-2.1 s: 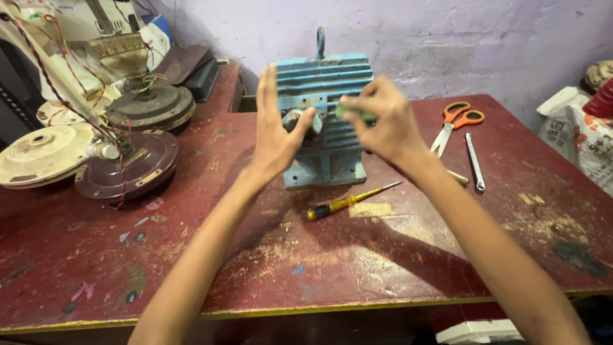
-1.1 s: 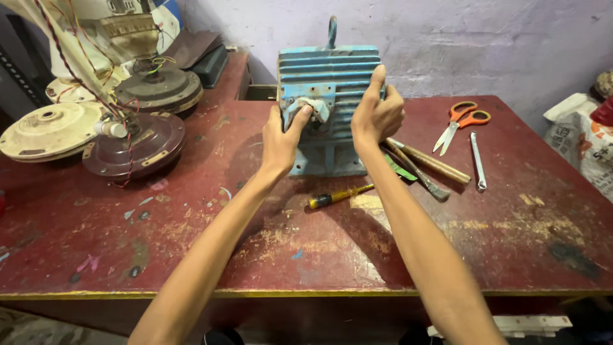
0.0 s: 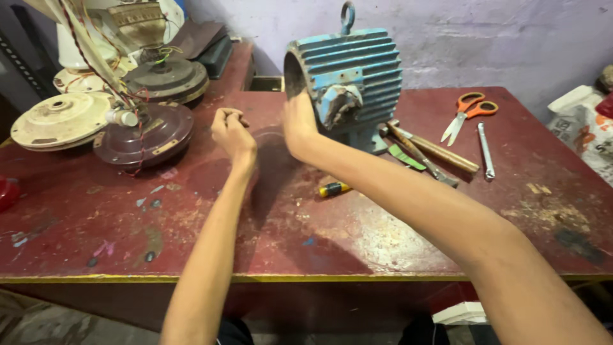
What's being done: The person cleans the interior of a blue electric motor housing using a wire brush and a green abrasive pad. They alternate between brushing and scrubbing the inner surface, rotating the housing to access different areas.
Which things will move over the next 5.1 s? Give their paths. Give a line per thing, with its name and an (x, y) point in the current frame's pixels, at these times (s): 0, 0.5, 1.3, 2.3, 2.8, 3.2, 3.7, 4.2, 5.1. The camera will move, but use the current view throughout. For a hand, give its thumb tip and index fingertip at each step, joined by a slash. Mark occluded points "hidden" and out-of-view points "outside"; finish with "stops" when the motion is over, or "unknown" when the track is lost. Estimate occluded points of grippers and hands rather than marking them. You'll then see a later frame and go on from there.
blue electric motor housing: (345, 86) (340, 85) (362, 100) (366, 102) (359, 100) (363, 103) stops
long orange-handled brush: (423, 159) (423, 159) (423, 159) (423, 159) (423, 159) (423, 159) (423, 159) (423, 159) (412, 153)
left hand: (234, 117)/(240, 117) (254, 102)/(257, 98) (323, 38)/(342, 49) (317, 50)/(340, 60) (323, 46)/(343, 56) (313, 52)/(332, 63) (301, 97)/(308, 85) (326, 136)/(303, 102) (327, 139)/(307, 102)
right hand: (291, 123)/(295, 111) (307, 136)/(315, 128) (372, 116)/(442, 67) (443, 28)/(399, 52) (413, 42)/(403, 58) (399, 46)/(383, 57) (451, 63)/(407, 69) (440, 120)/(444, 122) (414, 161)/(425, 154)

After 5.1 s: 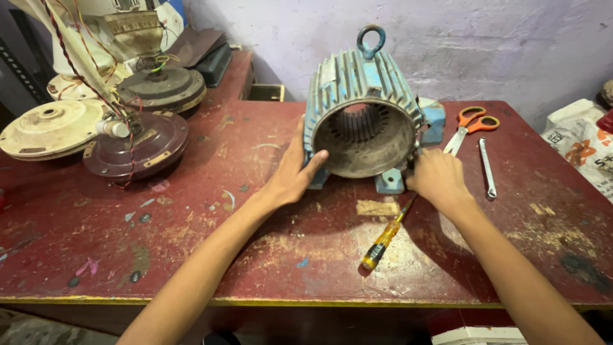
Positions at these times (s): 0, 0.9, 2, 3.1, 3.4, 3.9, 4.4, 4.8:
long orange-handled brush: (411, 172) (484, 257) (402, 185) (497, 34) (453, 27) (426, 17) (505, 200) (461, 255)
right hand: (413, 176)/(425, 170) (426, 184)/(424, 177) (346, 162)/(345, 151) (410, 53)/(428, 55) (378, 71)/(382, 66) (396, 57)/(393, 52) (422, 127)/(424, 121) (414, 186)/(419, 185)

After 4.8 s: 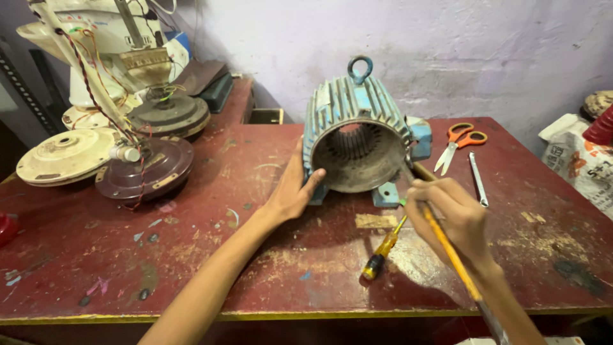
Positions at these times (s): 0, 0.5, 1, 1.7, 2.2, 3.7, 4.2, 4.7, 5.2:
green abrasive pad: (403, 202) (403, 202) (403, 202) (403, 202) (403, 202) (403, 202) (405, 202) (384, 200) (344, 194)
long orange-handled brush: (452, 257) (458, 253) (426, 258) (468, 232) (491, 200) (475, 218) (470, 196) stops
left hand: (321, 171)/(304, 134) (320, 170)/(301, 133) (319, 169)/(304, 134) (316, 169)/(299, 135) (317, 170)/(299, 135) (293, 178)/(290, 171) (296, 185)/(294, 173) stops
right hand: (407, 195)/(411, 194) (386, 217)/(386, 214) (375, 216)/(373, 215) (405, 209)/(408, 204) (411, 195)/(413, 194) (449, 163)/(464, 166) (416, 206)/(408, 194) (433, 167)/(433, 163) (388, 196)/(379, 186)

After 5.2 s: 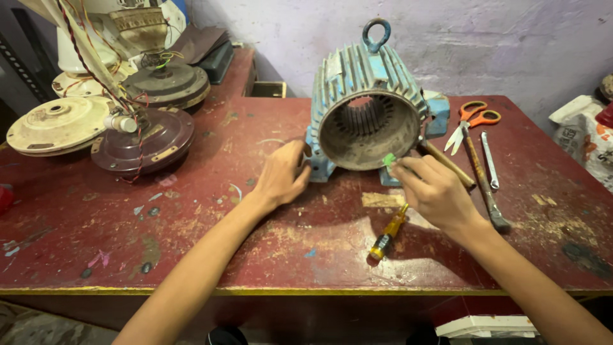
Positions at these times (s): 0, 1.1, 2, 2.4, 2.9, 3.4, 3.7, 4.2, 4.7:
green abrasive pad: (389, 160) (351, 160) (361, 159) hidden hidden hidden hidden (365, 150) hidden
left hand: (308, 165)/(304, 153) (318, 164)/(305, 145) (326, 163)/(310, 145) (325, 163)/(309, 147) (281, 154)/(287, 152) (249, 137)/(261, 139) (265, 144)/(273, 145) (281, 156)/(282, 157) (278, 155)/(279, 156)
right hand: (401, 178)/(392, 167) (365, 186)/(356, 168) (357, 172)/(347, 160) (356, 172)/(347, 159) (373, 179)/(369, 171) (370, 179)/(363, 170) (367, 174)/(356, 151) (363, 176)/(349, 162) (363, 177)/(351, 162)

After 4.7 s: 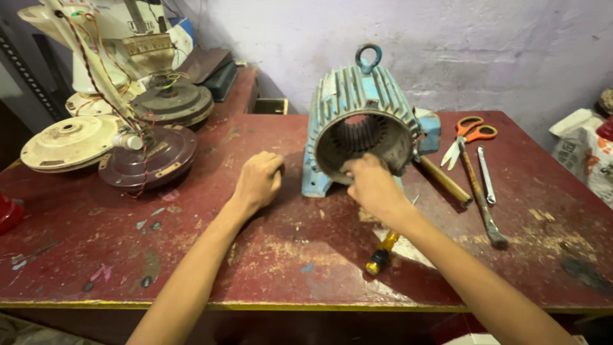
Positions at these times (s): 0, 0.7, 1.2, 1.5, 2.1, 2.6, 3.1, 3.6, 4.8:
left hand: (277, 170)/(279, 171) (282, 172)/(285, 174) (288, 177)/(290, 175) (291, 179)/(294, 175) (297, 184)/(302, 176) (300, 183)/(302, 180) (300, 176)/(301, 173) (297, 178)/(299, 173) (307, 184)/(307, 180)
right hand: (360, 191)/(349, 177) (354, 187)/(343, 170) (349, 185)/(335, 172) (345, 181)/(333, 170) (337, 171)/(329, 161) (331, 165)/(325, 155) (333, 164)/(328, 154) (350, 187)/(343, 170) (351, 190)/(338, 176)

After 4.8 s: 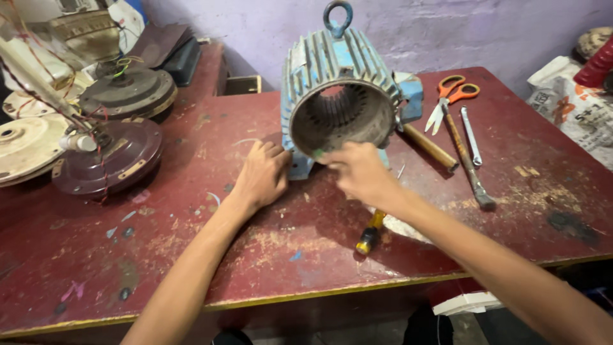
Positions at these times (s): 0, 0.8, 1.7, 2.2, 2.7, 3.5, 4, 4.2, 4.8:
green abrasive pad: (318, 153) hidden hidden (327, 145) (327, 146) (327, 148) (320, 143) (327, 139) (351, 123)
right hand: (333, 169)/(318, 156) (344, 161)/(341, 146) (333, 151)/(326, 142) (332, 149)/(327, 141) (372, 156)/(374, 155) (345, 162)/(333, 151) (329, 160)/(322, 151) (331, 160)/(323, 149) (324, 161)/(313, 147)

